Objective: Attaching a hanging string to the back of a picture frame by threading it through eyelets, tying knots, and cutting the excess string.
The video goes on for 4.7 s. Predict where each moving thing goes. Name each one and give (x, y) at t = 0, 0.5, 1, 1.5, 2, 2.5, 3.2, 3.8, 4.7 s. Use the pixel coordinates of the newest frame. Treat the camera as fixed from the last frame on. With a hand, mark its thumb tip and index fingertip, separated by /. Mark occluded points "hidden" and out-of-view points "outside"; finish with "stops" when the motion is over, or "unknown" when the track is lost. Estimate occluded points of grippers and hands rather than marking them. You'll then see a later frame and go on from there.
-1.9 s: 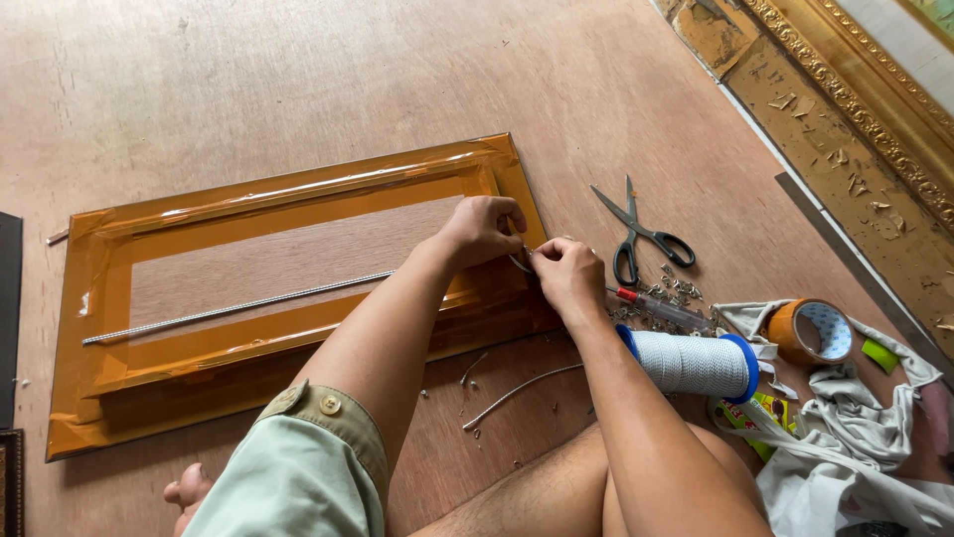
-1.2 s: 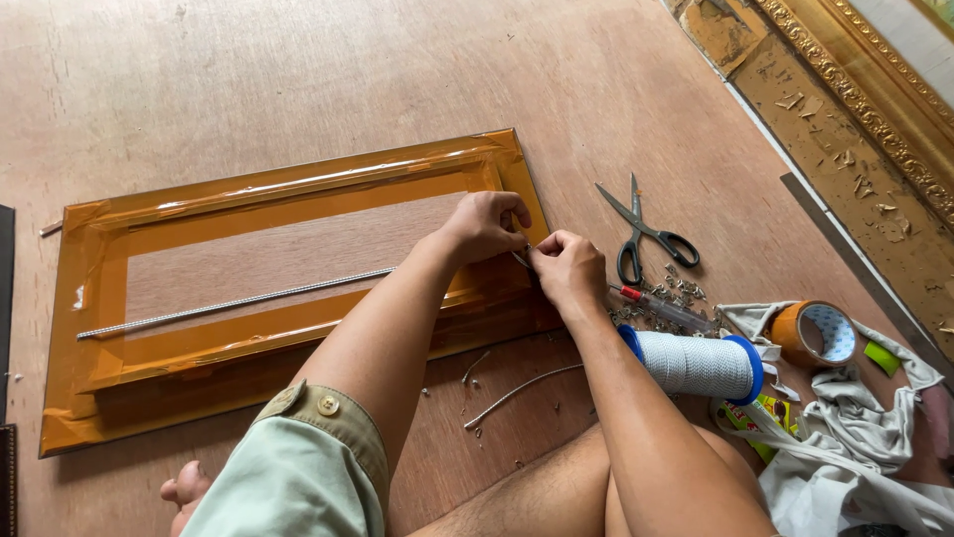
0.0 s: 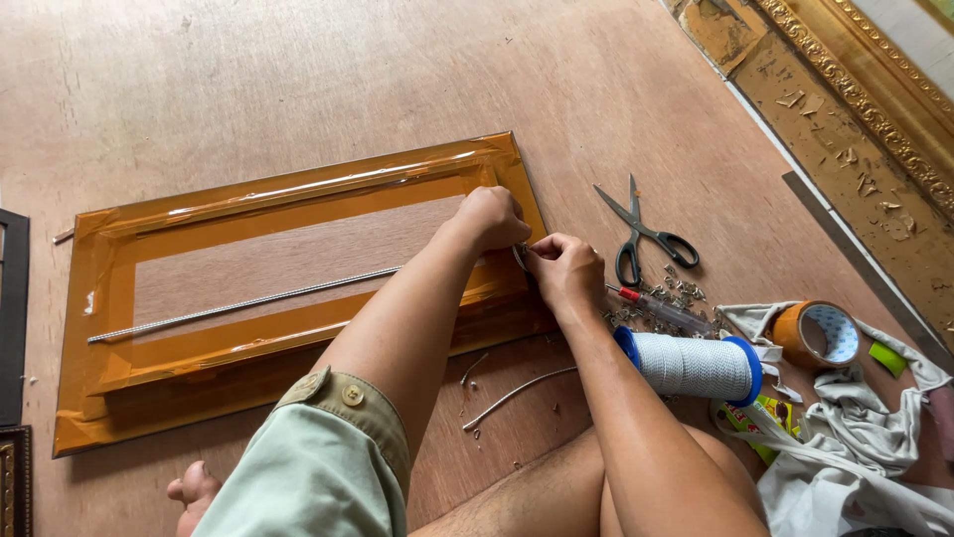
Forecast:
left hand: (518, 234)/(521, 233) (518, 240)/(521, 240) (513, 238)/(527, 237) (535, 229)/(534, 229) (530, 241)/(534, 240) (520, 248)/(507, 241) (517, 243)/(518, 234) (509, 240)/(515, 237) (530, 245)/(540, 237)
right hand: (526, 259)/(531, 257) (533, 258)/(532, 260) (527, 263)/(528, 260) (527, 264)/(532, 261) (528, 265)/(533, 261) (526, 265)/(533, 261) (527, 266)/(532, 258) (530, 258)/(531, 251) (539, 257)/(549, 239)

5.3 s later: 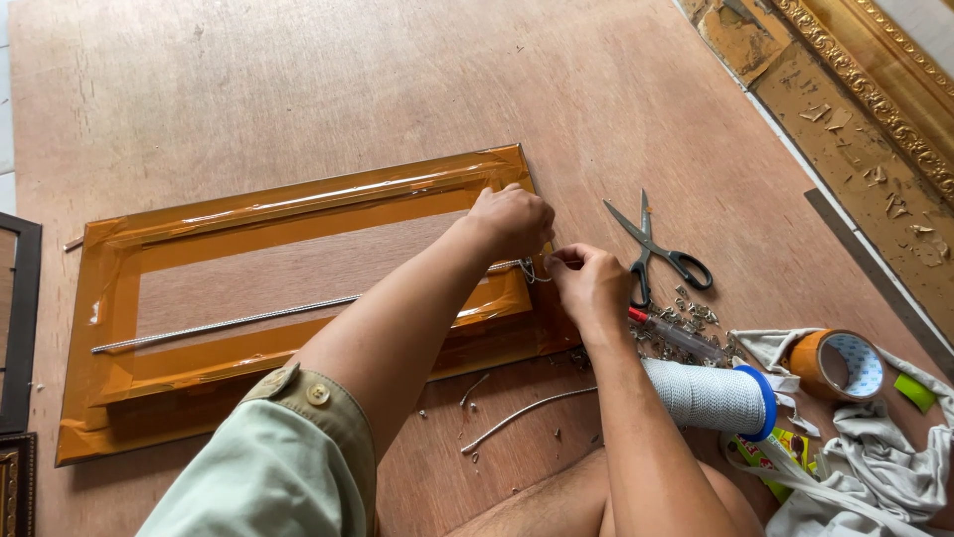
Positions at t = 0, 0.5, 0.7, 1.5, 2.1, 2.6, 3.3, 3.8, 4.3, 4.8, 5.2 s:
left hand: (545, 232)/(543, 237) (528, 254)/(527, 244) (530, 256)/(532, 251) (528, 261)/(532, 261) (537, 266)/(527, 261) (526, 267)/(524, 260) (525, 266)/(524, 258) (518, 264)/(524, 260) (516, 272)/(518, 254) stops
right hand: (554, 266)/(554, 262) (546, 274)/(544, 272) (545, 280)/(540, 280) (551, 276)/(544, 276) (555, 275)/(552, 275) (542, 277)/(542, 276) (537, 279)/(535, 280) (538, 278)/(535, 277) (546, 273)/(538, 265) (612, 319)/(617, 301) (611, 245)/(635, 216)

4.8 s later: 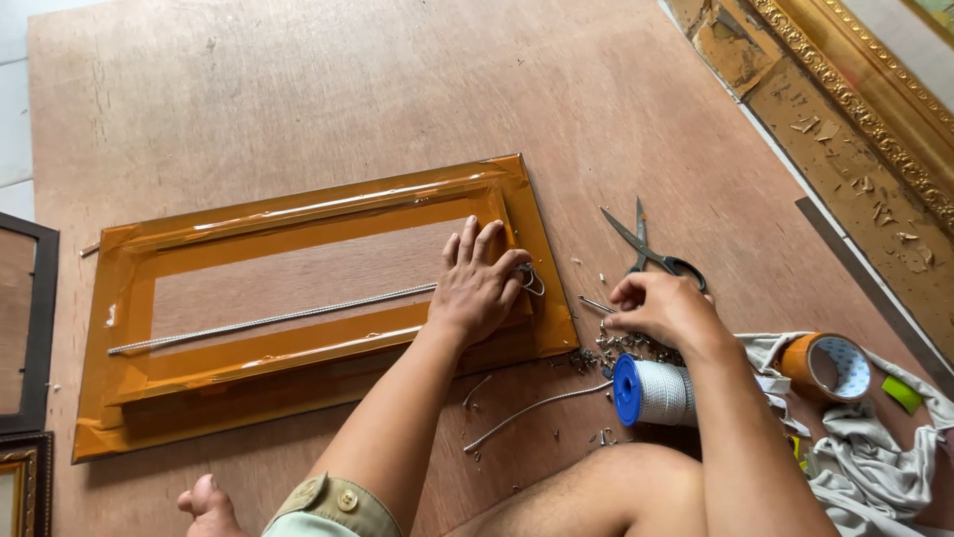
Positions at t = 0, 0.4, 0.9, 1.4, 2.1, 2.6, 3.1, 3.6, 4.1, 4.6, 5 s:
black-handled scissors: (644, 251) (648, 251) (645, 274) (616, 273) (601, 287) stops
right hand: (611, 323)/(616, 305) (610, 250)/(632, 222) (636, 257)/(644, 242) (588, 260)/(592, 269) (574, 284)/(580, 286) (570, 286)/(574, 287) (575, 285)/(580, 286) (567, 286)/(574, 289) stops

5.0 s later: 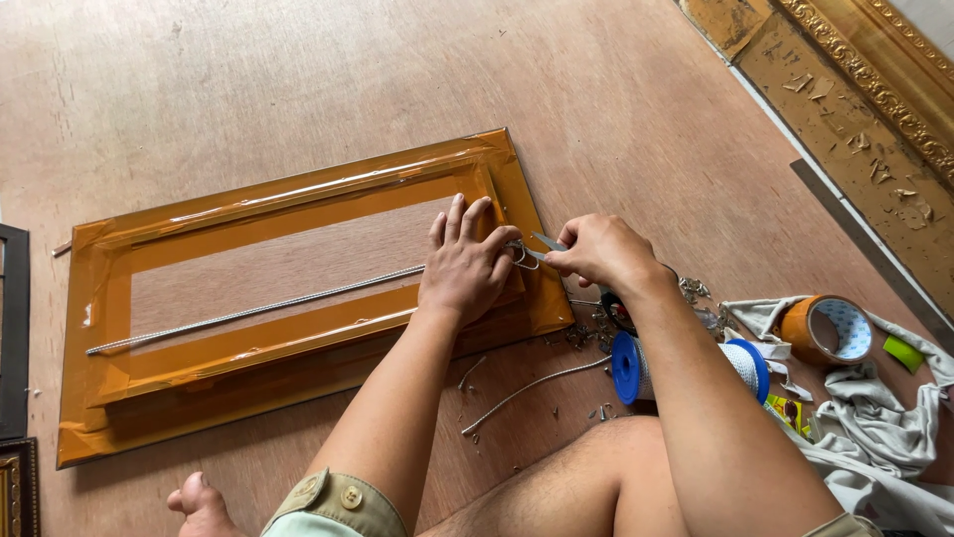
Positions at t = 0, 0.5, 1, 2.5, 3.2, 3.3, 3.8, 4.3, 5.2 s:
black-handled scissors: (592, 265) (611, 245) (591, 254) (588, 251) (586, 265) (585, 265) (584, 266) (579, 270) (543, 301)
left hand: (508, 255)/(513, 237) (507, 255)/(512, 236) (530, 255)/(510, 241) (511, 250)/(511, 245) (512, 250)/(511, 246) (511, 250)/(512, 245) (512, 250)/(510, 246) (513, 250)/(510, 246) (504, 224)/(503, 225)
right hand: (554, 266)/(564, 267) (557, 243)/(579, 237) (550, 256)/(553, 253) (553, 217)/(547, 234) (549, 258)/(553, 256) (550, 260)/(552, 257) (550, 256)/(554, 254) (548, 254)/(553, 250) (522, 256)/(543, 245)

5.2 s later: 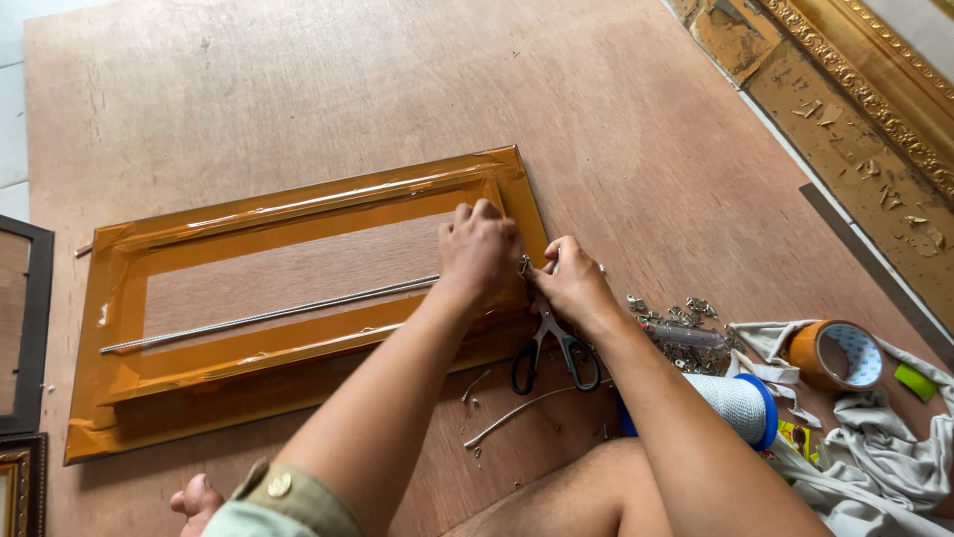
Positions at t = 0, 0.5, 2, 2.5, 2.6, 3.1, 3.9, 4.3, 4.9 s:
black-handled scissors: (547, 319) (546, 321) (617, 301) (630, 281) stops
left hand: (510, 241)/(510, 242) (543, 232)/(540, 234) (524, 251)/(527, 256) (522, 250)/(527, 261) (521, 249)/(525, 255) (533, 235)/(540, 241) (511, 273)/(518, 261) (535, 238)/(524, 241) (530, 241)/(530, 243)
right hand: (527, 274)/(548, 263) (524, 276)/(546, 263) (586, 266)/(609, 231) (609, 252)/(651, 205) (588, 236)/(599, 216) (573, 244)/(573, 237) (552, 249)/(549, 243) (552, 256)/(552, 262) (538, 250)/(536, 259)

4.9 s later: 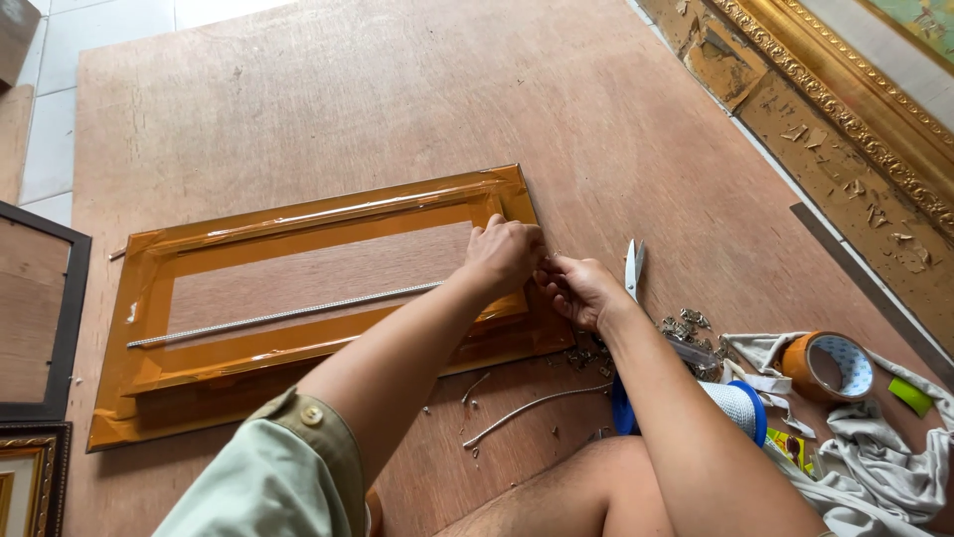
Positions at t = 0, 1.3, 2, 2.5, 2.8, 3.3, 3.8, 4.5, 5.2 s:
left hand: (538, 251)/(538, 253) (537, 226)/(540, 229) (477, 278)/(474, 275) (479, 267)/(483, 260) (505, 271)/(502, 265) (510, 251)/(499, 251) (514, 267)/(495, 255) (527, 274)/(516, 263) (528, 283)/(515, 296)
right hand: (545, 260)/(543, 269) (527, 259)/(527, 247) (523, 265)/(520, 261) (509, 274)/(499, 269) (514, 271)/(501, 268) (519, 279)/(504, 232) (531, 269)/(529, 266) (564, 264)/(573, 269) (555, 249)/(550, 234)

